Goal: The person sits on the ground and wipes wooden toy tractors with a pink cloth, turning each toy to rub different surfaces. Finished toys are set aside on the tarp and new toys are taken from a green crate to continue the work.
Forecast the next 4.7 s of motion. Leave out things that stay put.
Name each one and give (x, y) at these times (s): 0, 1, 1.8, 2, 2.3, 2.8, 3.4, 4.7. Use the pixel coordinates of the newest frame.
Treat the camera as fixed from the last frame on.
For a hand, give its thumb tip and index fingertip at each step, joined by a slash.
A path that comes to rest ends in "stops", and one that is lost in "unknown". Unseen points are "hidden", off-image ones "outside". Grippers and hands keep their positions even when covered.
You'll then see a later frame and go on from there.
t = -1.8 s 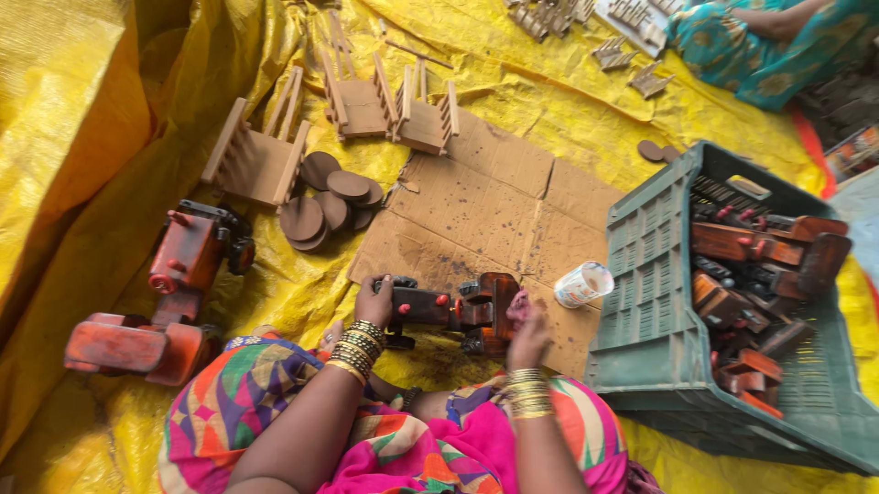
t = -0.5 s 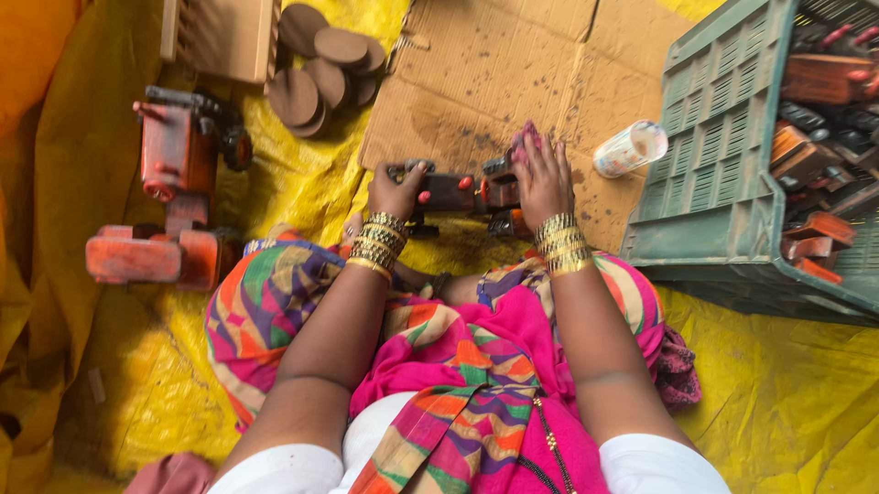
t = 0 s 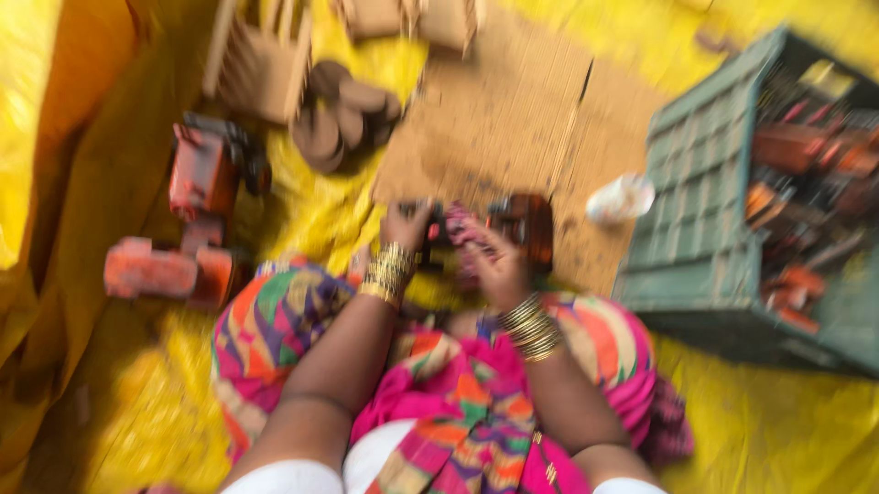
pink cloth: (464, 233) (471, 199) (469, 238) (475, 210) (473, 212) (479, 215) (487, 218) (471, 267)
right hand: (469, 247)/(467, 224) (472, 233)/(468, 207) (468, 214)/(479, 200) (471, 215)/(482, 192) (460, 221)/(473, 217) (454, 215)/(468, 215) (505, 197)/(501, 191) (483, 237)/(483, 237)

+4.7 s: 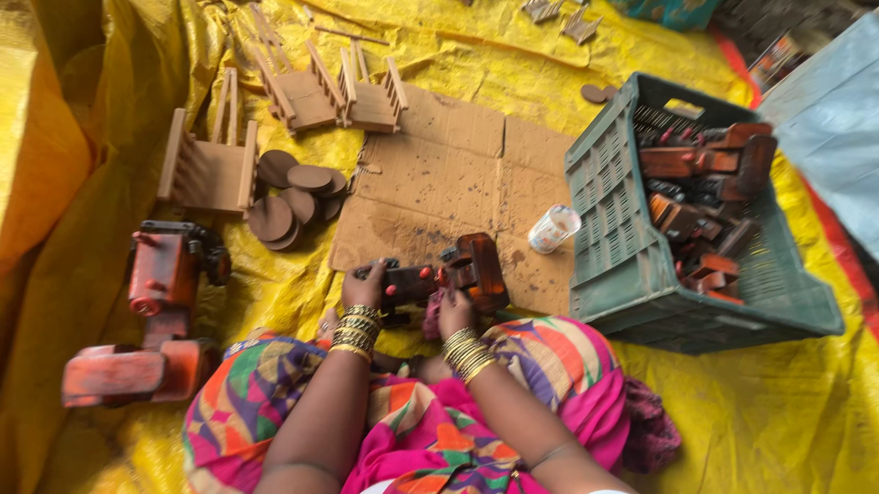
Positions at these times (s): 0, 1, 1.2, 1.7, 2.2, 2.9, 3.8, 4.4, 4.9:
pink cloth: (435, 313) (437, 287) (436, 291) (449, 321) (470, 271) (483, 283) (461, 245) (475, 264) (482, 271)
right hand: (441, 283)/(441, 283) (442, 294)/(431, 270) (436, 296)/(422, 269) (457, 312)/(448, 302) (475, 237)/(491, 221) (488, 305)/(489, 275) (459, 224)/(460, 201) (469, 248)/(463, 224) (474, 253)/(475, 224)

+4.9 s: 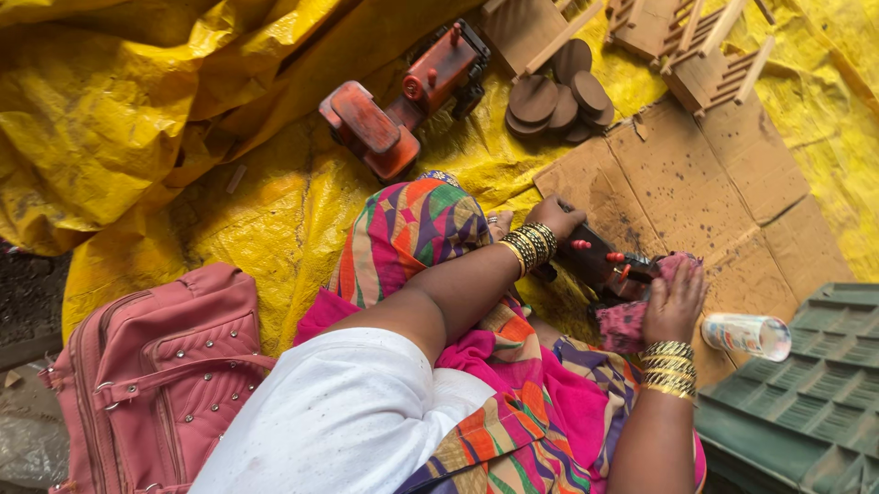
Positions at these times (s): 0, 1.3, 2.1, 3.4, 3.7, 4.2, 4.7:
dark glossy wooden toy tractor: (608, 268) (589, 264) (590, 265) stops
pink cloth: (646, 302) (659, 248) (664, 250) (632, 301) (638, 281) (647, 280) (632, 309)
right hand: (656, 282)/(684, 261) (661, 252)/(676, 234) (660, 254)/(677, 243) (639, 291)/(680, 280) (652, 262)/(689, 249) (653, 263)/(693, 257) (623, 308)/(675, 305)

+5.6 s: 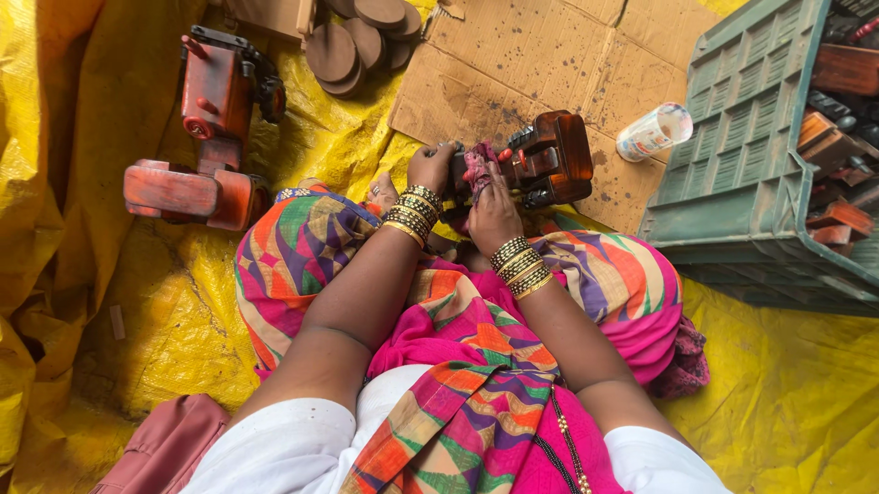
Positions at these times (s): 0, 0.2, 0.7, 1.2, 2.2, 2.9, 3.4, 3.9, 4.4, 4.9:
pink cloth: (478, 170) (470, 158) (473, 207) (454, 166) (463, 176) (470, 172) (464, 170) (452, 158) (456, 162) (465, 168)
left hand: (454, 141)/(445, 153) (454, 140)/(445, 151) (452, 140)/(447, 152) (436, 124)/(446, 153) (441, 126)/(449, 153) (433, 121)/(457, 149) (431, 123)/(448, 155) (421, 126)/(455, 146) stops
right hand: (474, 200)/(485, 171) (474, 197)/(478, 160) (493, 219)/(477, 186) (456, 178)/(464, 161) (460, 170)/(460, 162) (480, 139)/(483, 137) (468, 155)/(454, 134) (454, 151)/(452, 146) (463, 159)/(453, 151) (481, 159)/(469, 154)

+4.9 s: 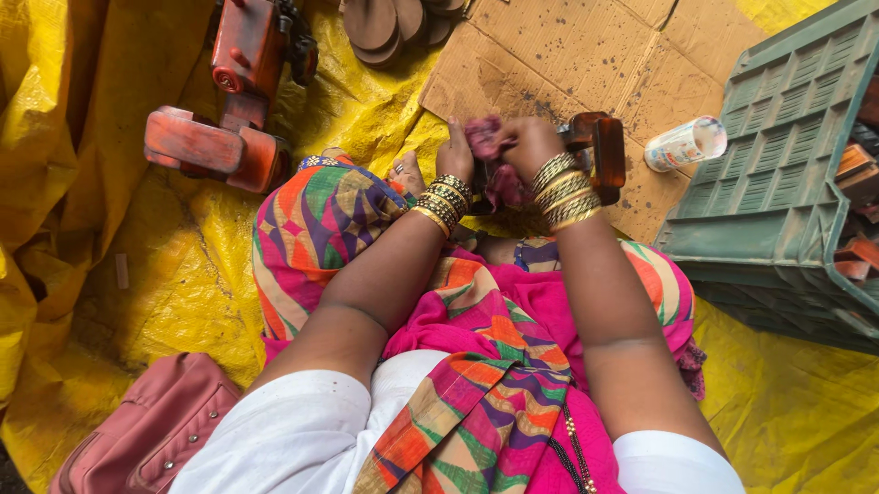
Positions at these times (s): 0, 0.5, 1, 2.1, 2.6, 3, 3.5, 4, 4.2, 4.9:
dark glossy wooden toy tractor: (544, 162) (537, 162) (545, 155) (540, 155) (541, 154) (543, 148) stops
pink cloth: (492, 156) (614, 144) (512, 162) (531, 172) (537, 165) (524, 193) (534, 168) (534, 161) (514, 156) (540, 167)
left hand: (451, 108)/(475, 141) (500, 124)/(485, 128) (474, 122)/(475, 140) (466, 125)/(471, 143) (467, 123)/(474, 137) (470, 116)/(472, 135) stops
right hand: (509, 149)/(498, 143) (661, 137)/(676, 114) (515, 196)/(518, 180) (520, 186)/(542, 156) (518, 186)/(540, 157) (522, 203)/(534, 184) (516, 178)/(539, 163) (527, 172)/(540, 159) (506, 183)/(521, 162) (536, 173)/(536, 166)

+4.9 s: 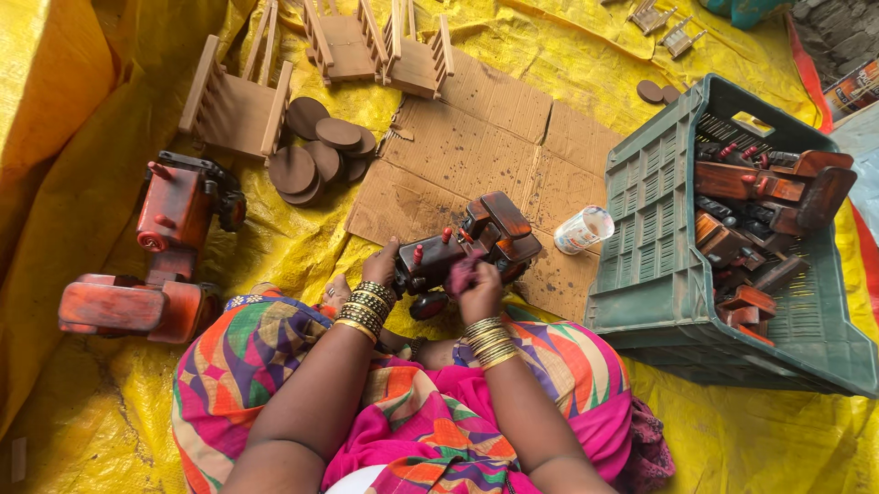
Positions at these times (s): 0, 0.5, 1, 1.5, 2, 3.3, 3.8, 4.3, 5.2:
dark glossy wooden toy tractor: (464, 248) (465, 250) (465, 250) (467, 253) (461, 260) (471, 275) stops
pink cloth: (466, 269) (475, 266) (478, 267) (465, 271) (555, 272) (474, 267) (436, 232) (455, 232) (444, 248)
left hand: (396, 233)/(405, 251) (395, 235)/(404, 252) (396, 234)/(406, 251) (398, 235)/(406, 250) (413, 234)/(405, 233) (429, 244)/(433, 215) (429, 241)/(431, 215) (434, 243)/(439, 214) (425, 245)/(417, 214)
right hand: (463, 274)/(462, 269) (469, 272)/(477, 260) (467, 271)/(469, 262) (460, 275)/(464, 262) (562, 270)/(577, 252) (479, 263)/(480, 256) (426, 230)/(426, 224) (462, 238)/(455, 242) (450, 234)/(433, 233)

